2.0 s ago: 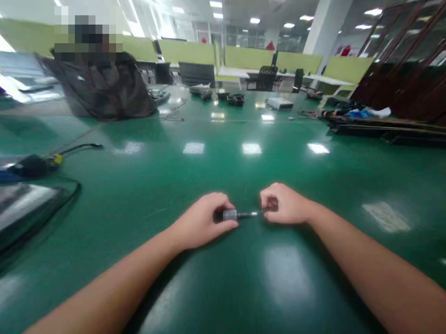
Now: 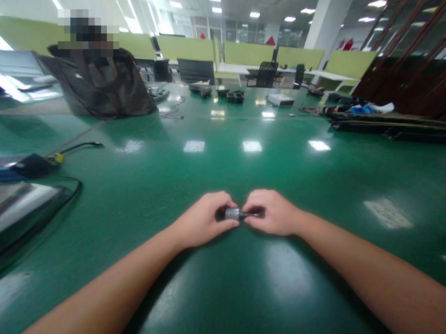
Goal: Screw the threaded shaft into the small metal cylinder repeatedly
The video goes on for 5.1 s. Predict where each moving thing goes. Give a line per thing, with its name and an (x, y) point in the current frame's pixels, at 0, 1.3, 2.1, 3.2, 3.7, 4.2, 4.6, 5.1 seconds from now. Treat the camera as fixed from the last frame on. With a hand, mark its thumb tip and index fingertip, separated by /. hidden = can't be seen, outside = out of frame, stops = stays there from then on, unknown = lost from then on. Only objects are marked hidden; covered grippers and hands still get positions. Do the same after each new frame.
small dark threaded metal piece: (249, 214) (252, 214) (261, 212) (248, 212) (250, 217) stops
right hand: (247, 220)/(244, 218) (247, 221)/(248, 218) (258, 219)/(261, 217) (244, 218)/(242, 214) (249, 225)/(242, 220) (247, 223)/(243, 220) stops

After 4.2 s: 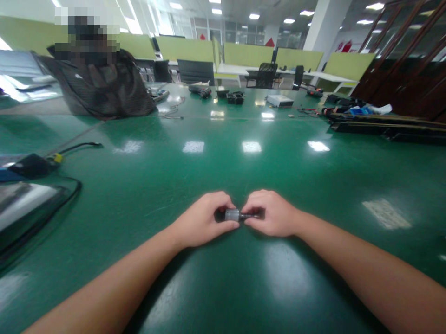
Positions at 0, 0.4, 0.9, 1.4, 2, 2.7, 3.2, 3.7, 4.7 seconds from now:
small dark threaded metal piece: (250, 216) (250, 216) (252, 216) (253, 213) (263, 208) (247, 213) (250, 211) (249, 209) (253, 211)
left hand: (237, 224)/(233, 216) (238, 225)/(233, 216) (237, 224)/(233, 216) (236, 222)/(234, 212) (236, 219)/(232, 211) (235, 221)/(233, 210) (239, 216)/(237, 210) stops
right hand: (248, 222)/(244, 220) (249, 222)/(245, 221) (248, 222)/(247, 219) (249, 220)/(250, 217) (259, 214)/(260, 211) (245, 222)/(241, 215) (248, 217)/(244, 215) (247, 216)/(240, 212) (250, 216)/(248, 215)

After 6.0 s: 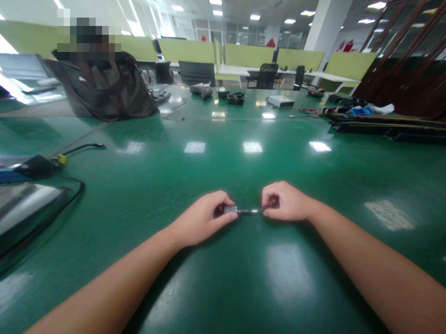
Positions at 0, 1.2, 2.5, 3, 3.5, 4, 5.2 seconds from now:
small dark threaded metal piece: (267, 208) (249, 211) (252, 211) (254, 211) (259, 210) (267, 206) (248, 214)
right hand: (266, 214)/(267, 212) (246, 217)/(241, 216) (248, 218)/(246, 215) (251, 217)/(250, 215) (255, 216)/(254, 214) (265, 211)/(265, 210) (242, 222)/(239, 217)

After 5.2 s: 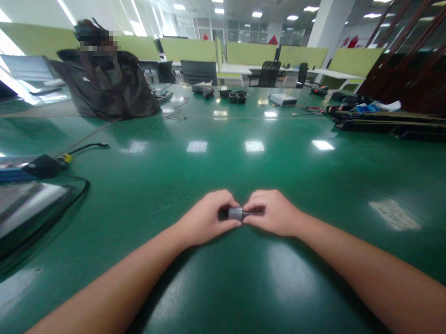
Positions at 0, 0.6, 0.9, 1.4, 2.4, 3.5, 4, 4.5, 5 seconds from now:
small dark threaded metal piece: (251, 213) (251, 212) (251, 213) (251, 213) (253, 212) (267, 209) (268, 210) (249, 216) (252, 213)
right hand: (244, 222)/(242, 217) (247, 217)/(243, 215) (246, 218)/(242, 217) (246, 219)/(242, 218) (249, 218)/(248, 217) (264, 216)/(265, 213) (265, 218)/(267, 214) (247, 221)/(247, 218) (249, 220)/(245, 215)

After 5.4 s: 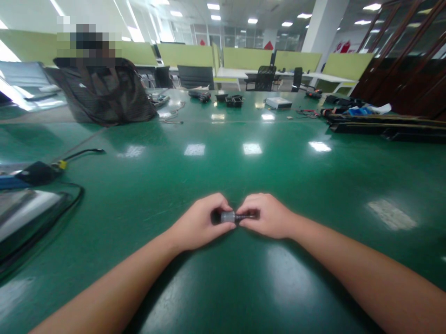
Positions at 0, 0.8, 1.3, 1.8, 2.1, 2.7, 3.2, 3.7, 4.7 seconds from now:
small dark threaded metal piece: (245, 217) (245, 217) (250, 216) (261, 209) (257, 215) (244, 217) (244, 218) (245, 218) (251, 218)
right hand: (241, 224)/(237, 221) (242, 224)/(241, 221) (246, 223)/(247, 221) (260, 214)/(260, 212) (252, 222)/(253, 219) (241, 224)/(237, 220) (242, 223)/(238, 222) (243, 225)/(240, 223) (248, 223)/(248, 221)

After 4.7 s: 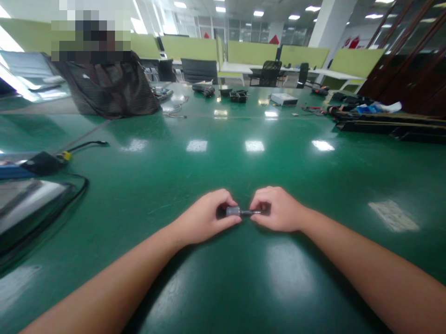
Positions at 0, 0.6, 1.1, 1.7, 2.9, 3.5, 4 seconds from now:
small dark threaded metal piece: (258, 212) (265, 209) (258, 210) (250, 213) (253, 213) (255, 214) (268, 206)
right hand: (255, 218)/(255, 216) (263, 215)/(262, 212) (255, 217)/(253, 214) (247, 220)/(242, 216) (251, 220)/(247, 217) (252, 219)/(252, 216) (267, 211)/(266, 211)

